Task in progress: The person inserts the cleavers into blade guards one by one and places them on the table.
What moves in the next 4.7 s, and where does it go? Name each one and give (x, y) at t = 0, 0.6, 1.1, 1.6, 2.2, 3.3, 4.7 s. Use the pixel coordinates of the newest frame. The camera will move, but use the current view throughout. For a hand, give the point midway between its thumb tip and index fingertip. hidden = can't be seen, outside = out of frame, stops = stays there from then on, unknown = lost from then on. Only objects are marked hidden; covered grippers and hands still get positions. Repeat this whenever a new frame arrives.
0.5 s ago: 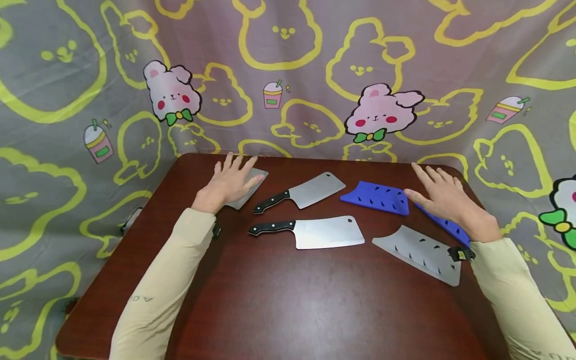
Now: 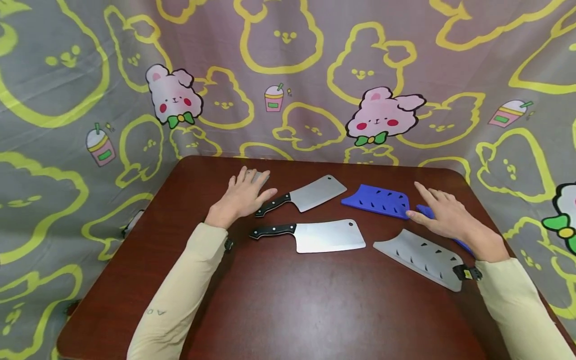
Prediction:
steel cleaver with black handle: (311, 236) (311, 236) (311, 236) (310, 236) (308, 234) (297, 202) (298, 197)
translucent white blade guard: (422, 259) (422, 259) (422, 259) (421, 257) (416, 247) (407, 225) (390, 216)
left hand: (271, 181) (287, 206) (289, 224) (288, 230) (282, 229) (277, 205) (277, 197)
right hand: (412, 198) (412, 236) (423, 252) (426, 253) (426, 243) (415, 212) (401, 199)

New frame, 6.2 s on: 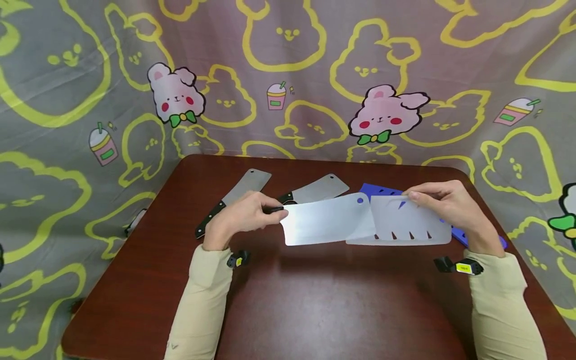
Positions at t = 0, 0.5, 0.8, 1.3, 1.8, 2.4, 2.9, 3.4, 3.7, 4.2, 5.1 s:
steel cleaver with black handle: (301, 222) (301, 229) (301, 232) (310, 234) (325, 238) (332, 239) (331, 254) (331, 272) stops
translucent white blade guard: (401, 221) (398, 224) (400, 227) (400, 229) (370, 238) (367, 239) (362, 256) (363, 280) stops
left hand: (286, 215) (288, 222) (286, 228) (295, 226) (309, 233) (316, 235) (320, 251) (320, 263) (316, 246) (300, 216) (285, 197)
right hand: (409, 195) (403, 199) (404, 200) (403, 198) (371, 209) (367, 212) (364, 234) (367, 256) (364, 239) (370, 224) (384, 199)

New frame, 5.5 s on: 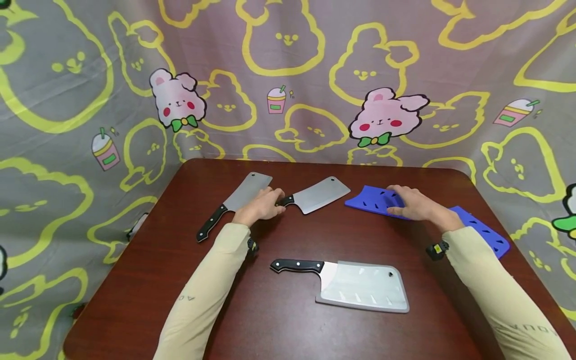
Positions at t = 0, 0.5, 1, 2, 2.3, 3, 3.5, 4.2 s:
blue perforated blade guard: (379, 202) (379, 203) (378, 203) (378, 204) (385, 200) (397, 192) (401, 191) (407, 191)
right hand: (387, 200) (389, 203) (388, 204) (394, 199) (399, 190) (424, 171) (436, 166) (443, 165)

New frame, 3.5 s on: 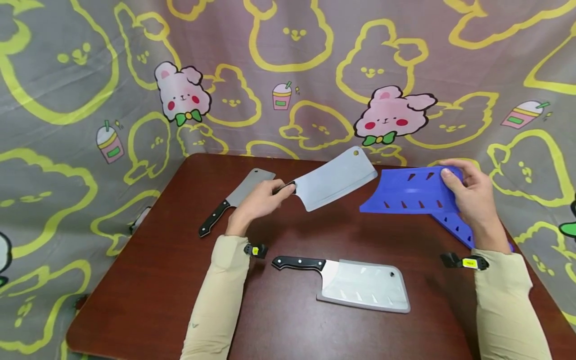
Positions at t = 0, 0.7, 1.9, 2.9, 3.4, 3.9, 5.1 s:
steel cleaver with black handle: (312, 189) (312, 189) (310, 188) (312, 202) (313, 214) stops
blue perforated blade guard: (413, 191) (418, 191) (419, 191) (422, 199) (420, 199) (417, 202) (401, 204)
left hand: (289, 195) (287, 193) (286, 193) (287, 208) (281, 217) (288, 221) (294, 216)
right hand: (442, 167) (450, 165) (452, 166) (455, 167) (451, 167) (448, 169) (430, 171)

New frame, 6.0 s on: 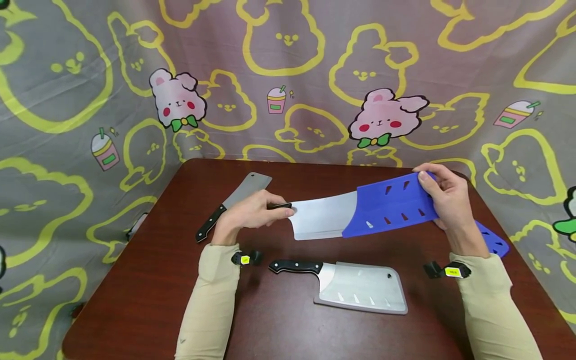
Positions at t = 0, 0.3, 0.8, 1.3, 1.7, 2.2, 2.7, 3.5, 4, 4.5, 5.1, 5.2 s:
steel cleaver with black handle: (307, 218) (311, 220) (313, 222) (308, 223) (307, 219) (318, 217) (316, 216) (316, 223) (318, 223) (316, 223) (313, 229) (313, 229)
blue perforated blade guard: (392, 205) (396, 207) (400, 209) (387, 212) (381, 208) (361, 214) (358, 214) (352, 226) (351, 228) (347, 229) (345, 235) (345, 235)
left hand: (287, 218) (293, 219) (291, 223) (284, 221) (284, 219) (298, 220) (302, 219) (305, 230) (308, 230) (307, 226) (291, 204) (285, 203)
right hand: (419, 173) (423, 174) (423, 176) (408, 179) (405, 177) (383, 184) (380, 183) (366, 204) (365, 215) (361, 215) (380, 209) (387, 212)

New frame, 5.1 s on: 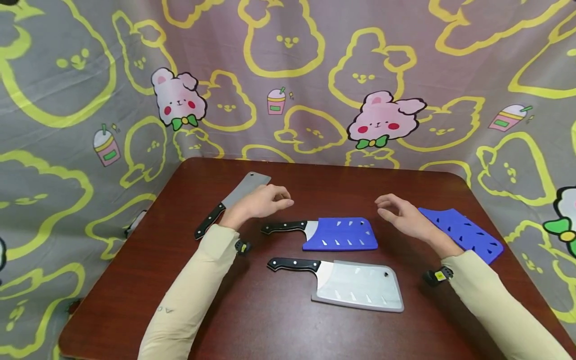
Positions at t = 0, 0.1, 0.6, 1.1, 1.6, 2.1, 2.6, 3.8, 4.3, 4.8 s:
steel cleaver with black handle: (235, 197) (235, 197) (235, 197) (235, 197) (235, 197) (235, 200) (240, 199) (259, 188) (274, 184) (286, 180)
blue perforated blade guard: (465, 232) (465, 232) (465, 232) (465, 232) (465, 232) (452, 231) (444, 224) (431, 201) (418, 189) (408, 183)
left hand: (291, 202) (284, 202) (251, 203) (231, 207) (221, 213) (217, 217) (221, 219) (247, 198) (261, 195) (267, 192)
right hand: (377, 208) (384, 211) (432, 211) (453, 218) (465, 229) (465, 233) (463, 228) (445, 188) (445, 174) (441, 165)

